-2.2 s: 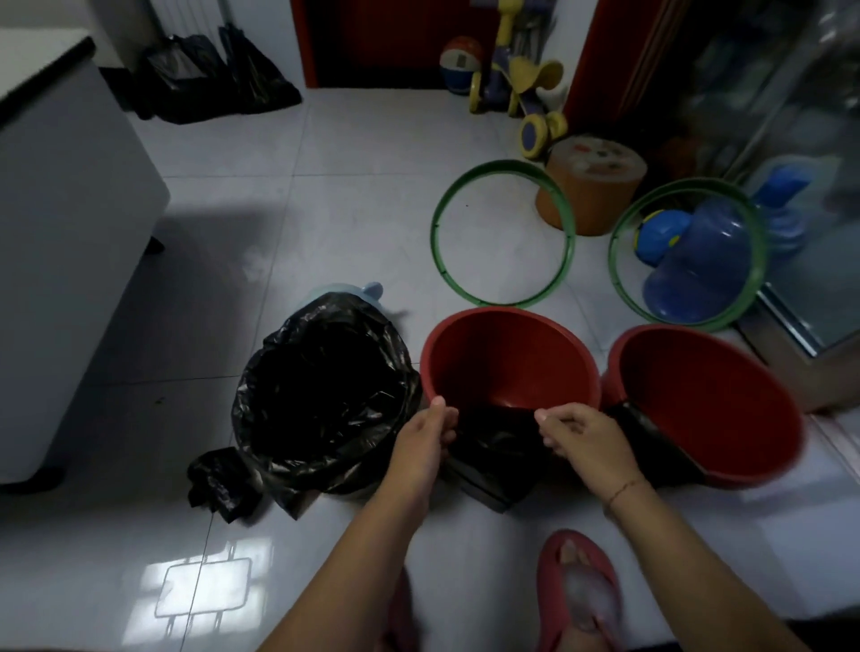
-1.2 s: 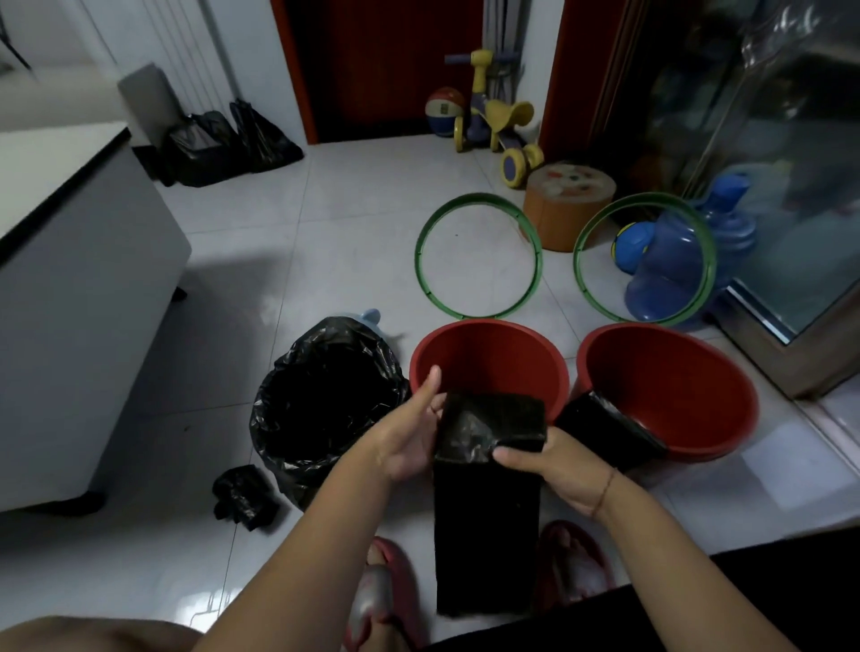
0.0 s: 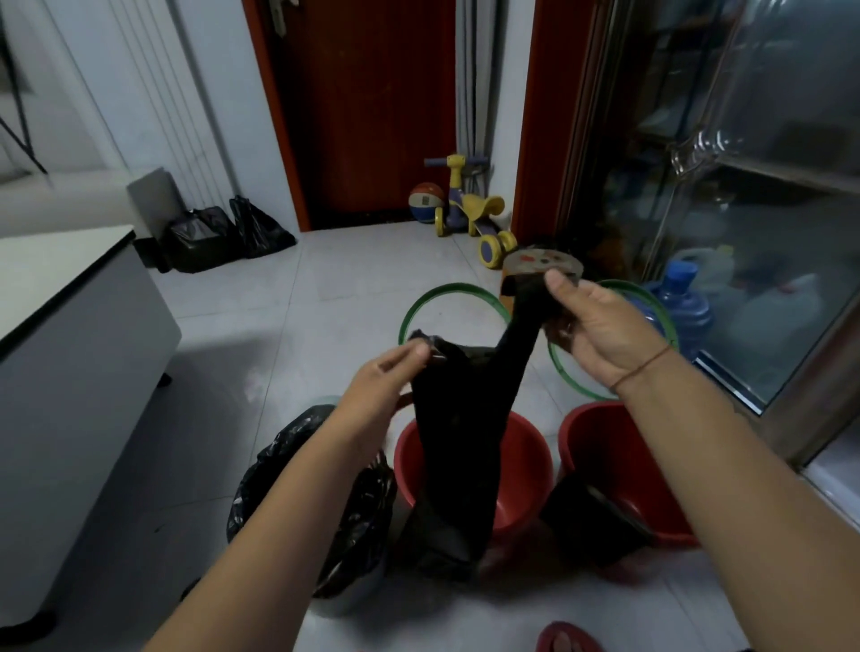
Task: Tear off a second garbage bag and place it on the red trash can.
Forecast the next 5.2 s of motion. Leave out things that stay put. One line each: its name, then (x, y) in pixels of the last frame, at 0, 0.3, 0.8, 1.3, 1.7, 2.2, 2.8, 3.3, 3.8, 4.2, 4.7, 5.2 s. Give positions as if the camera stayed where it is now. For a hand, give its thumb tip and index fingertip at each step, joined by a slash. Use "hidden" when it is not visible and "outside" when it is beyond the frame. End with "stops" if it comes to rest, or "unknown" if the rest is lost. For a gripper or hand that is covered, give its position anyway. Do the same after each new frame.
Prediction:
black garbage bag: (464, 430) (446, 362) (484, 252) (475, 411) (497, 448) (506, 423) (482, 425) (486, 462) (477, 459) (469, 468) (498, 497) (490, 508)
left hand: (426, 346)/(442, 342) (391, 227)/(422, 229) (407, 147)/(448, 157) (470, 315)/(478, 298) (491, 324)/(480, 324) (465, 349)/(478, 363) (403, 387)/(442, 398) (435, 447)/(441, 465) (443, 471)/(451, 486) (409, 462)/(418, 470) (469, 428)/(494, 467) (437, 479)/(417, 499)
right hand: (546, 276)/(524, 283) (572, 150)/(531, 197) (589, 112)/(538, 157) (508, 376)/(530, 405) (497, 361)/(502, 385) (531, 343)/(518, 364) (569, 371)/(534, 385) (538, 437)/(542, 447) (505, 376)/(495, 392) (517, 397)/(480, 434) (517, 506)/(508, 537) (565, 495)/(547, 520)

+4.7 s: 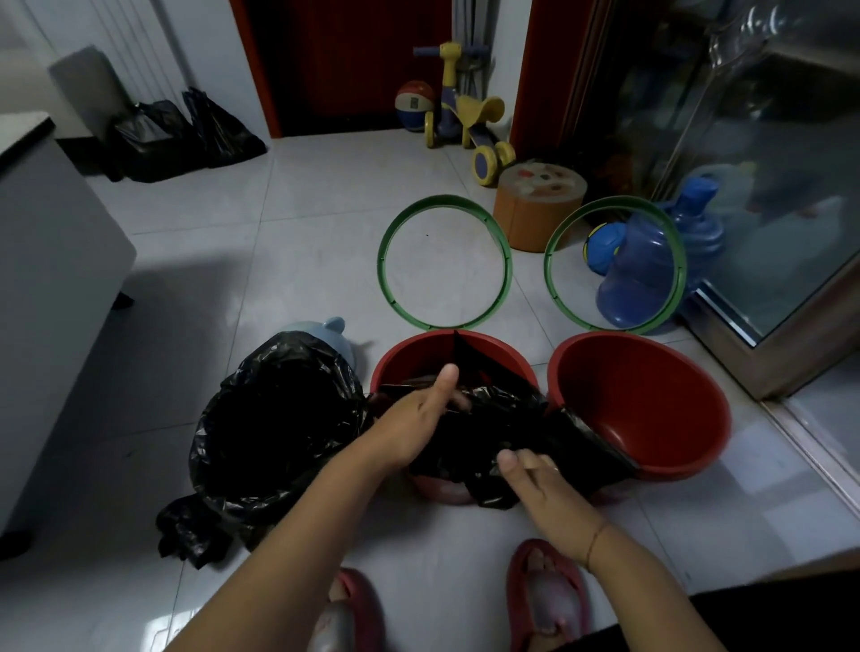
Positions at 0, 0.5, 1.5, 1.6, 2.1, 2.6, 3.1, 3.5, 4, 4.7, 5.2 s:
black garbage bag: (481, 433) (472, 440) (468, 459) (468, 454) (479, 443) (474, 408) (467, 424) (475, 427) (459, 422) (454, 408) (454, 404)
left hand: (450, 359)/(478, 400) (415, 410)/(394, 429) (437, 467)/(408, 462) (429, 457)/(390, 455) (416, 417)/(417, 418) (432, 389)/(407, 381) (429, 435)/(405, 441) (460, 422)/(433, 421) (415, 348)/(399, 365) (421, 366)/(398, 380) (426, 337)/(420, 354)
right hand: (502, 444)/(489, 471) (553, 428)/(531, 450) (525, 425)/(517, 438) (537, 432)/(546, 444) (552, 400)/(527, 408) (530, 389)/(536, 399) (521, 400)/(529, 414) (516, 428)/(522, 439) (517, 429)/(526, 407) (500, 344)/(518, 360) (482, 316)/(491, 365)

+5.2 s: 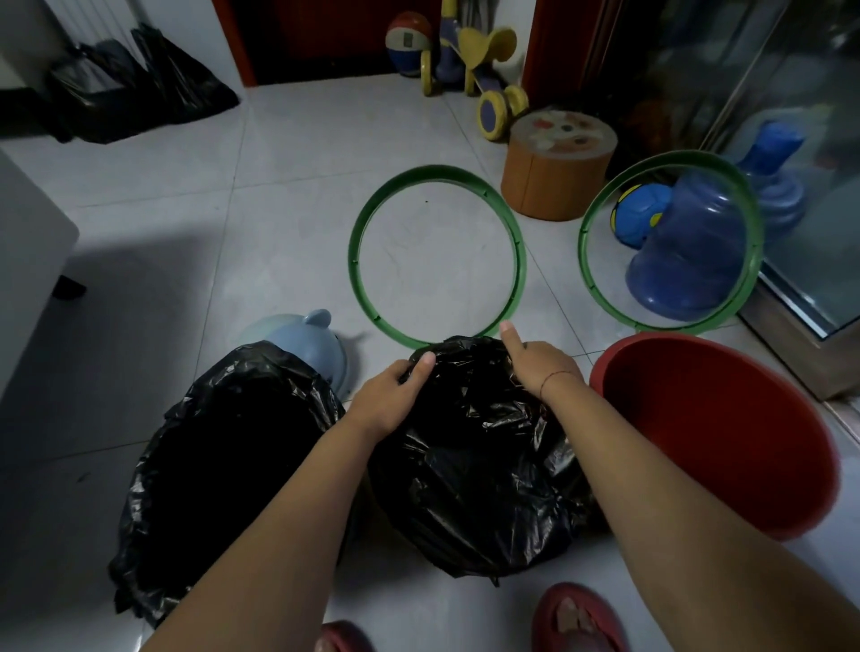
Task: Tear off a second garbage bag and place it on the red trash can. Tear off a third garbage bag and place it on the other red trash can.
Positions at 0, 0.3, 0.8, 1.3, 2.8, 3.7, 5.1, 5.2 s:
black garbage bag: (473, 457) (478, 456) (482, 479) (490, 474) (508, 485) (496, 465) stops
black garbage bag: (669, 523) (669, 523) (669, 523) (669, 523) (669, 523) (664, 539) (705, 608) (723, 594)
left hand: (432, 352)/(424, 366) (419, 332)/(407, 369) (462, 388)/(462, 387) (452, 383)/(482, 416) (482, 388)/(488, 393) (677, 456)/(677, 514) (719, 476)/(667, 436) (726, 499)/(692, 457)
right hand: (504, 320)/(514, 380) (503, 313)/(515, 352) (507, 366)/(460, 395) (501, 373)/(471, 406) (492, 378)/(488, 414) (746, 484)/(706, 529) outside/(728, 547) outside/(727, 515)

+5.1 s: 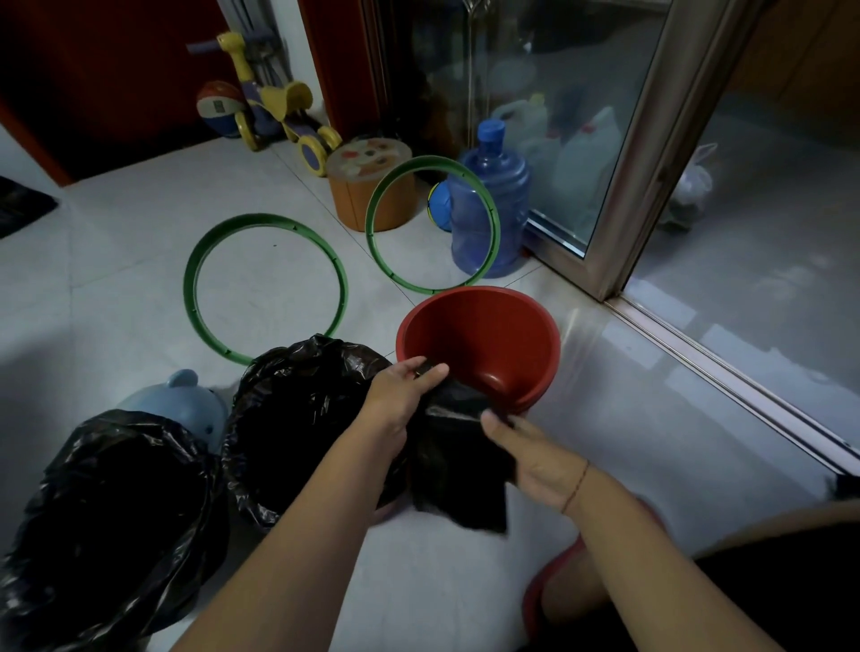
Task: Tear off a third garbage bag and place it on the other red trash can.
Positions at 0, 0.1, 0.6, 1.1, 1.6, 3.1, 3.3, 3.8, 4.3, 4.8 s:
black garbage bag: (460, 457) (472, 445) (461, 444) (483, 423) (503, 392) (501, 93) (495, 81) (484, 61) (470, 116) (487, 299)
left hand: (450, 370)/(432, 360) (453, 383)/(443, 366) (445, 347)/(457, 365) (464, 346)/(478, 350) (474, 299)/(473, 311) outside outside outside (343, 79)/(377, 89) (475, 268)/(468, 277)
right hand: (478, 415)/(448, 410) (496, 365)/(454, 392) (467, 410)/(456, 389) (495, 347)/(488, 344) (494, 260)/(488, 270) outside outside outside outside (486, 194)/(481, 214)

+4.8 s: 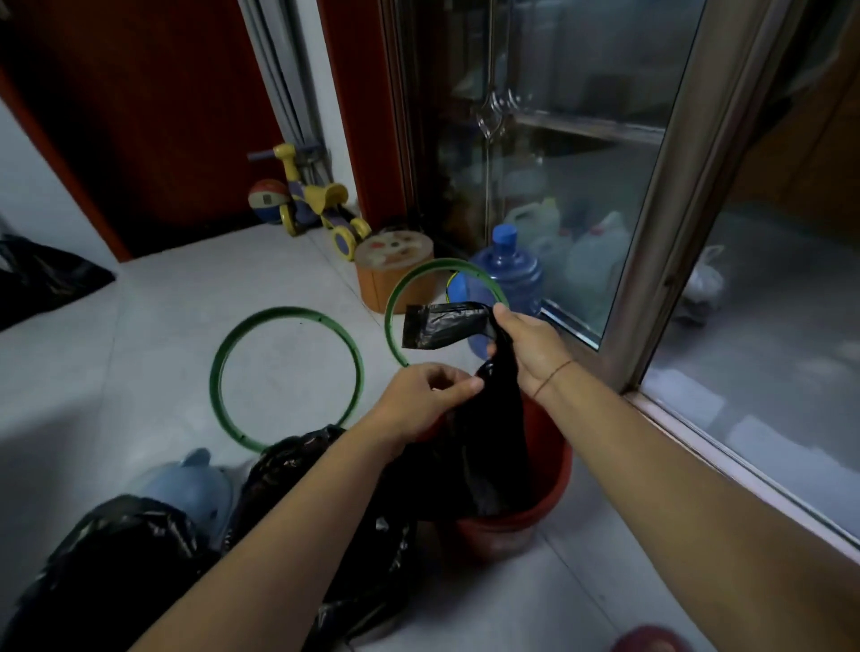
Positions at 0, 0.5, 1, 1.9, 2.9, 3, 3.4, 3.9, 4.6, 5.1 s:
black garbage bag: (486, 430) (483, 463) (493, 443) (496, 443) (489, 435) (497, 444) (508, 487) (491, 484) (504, 479) (511, 464)
left hand: (481, 380)/(475, 387) (492, 414)/(480, 419) (483, 395)/(493, 402) (370, 383)/(400, 394) (487, 436)/(483, 434) (492, 436)/(489, 433) (499, 469)/(485, 504) (453, 467)/(454, 484) (442, 447)/(463, 469) (435, 442)/(449, 450)
right hand: (494, 306)/(488, 325) (492, 334)/(486, 350) (481, 392)/(483, 412) (621, 386)/(572, 410) (501, 446)/(500, 457) (497, 454)/(496, 484) (542, 495)/(526, 552) (550, 445)/(544, 452) (590, 430)/(555, 445) (608, 435)/(591, 449)

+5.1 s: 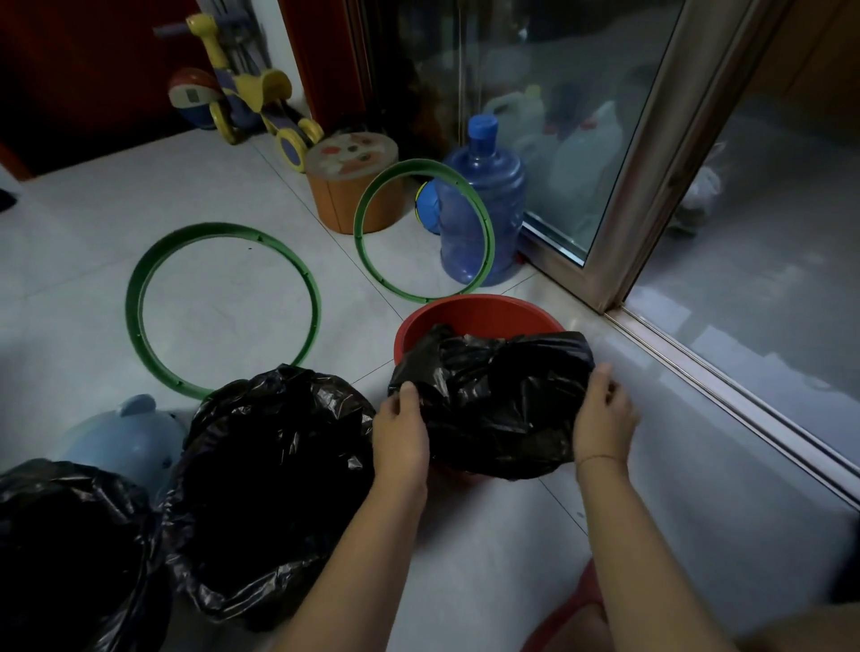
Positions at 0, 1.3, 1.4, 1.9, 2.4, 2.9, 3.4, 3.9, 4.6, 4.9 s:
black garbage bag: (494, 401) (483, 393) (481, 394) (479, 392) (501, 398) (498, 401) (503, 397) (498, 400) (488, 392) (491, 394)
left hand: (407, 381)/(424, 389) (418, 327)/(397, 345) (418, 321)/(390, 343) (428, 317)/(402, 317) (451, 328)/(419, 328) (454, 330)/(429, 319) (447, 321)/(427, 324) (413, 318)/(403, 341) (504, 459)/(464, 494) (454, 338)/(495, 374)
right hand: (605, 363)/(582, 378) (574, 323)/(553, 338) (571, 316)/(551, 340) (517, 338)/(493, 360) (560, 284)/(550, 298) (483, 333)/(492, 321) (530, 279)/(511, 319) (589, 329)/(556, 351) (547, 389)/(531, 410) (524, 310)/(468, 341)

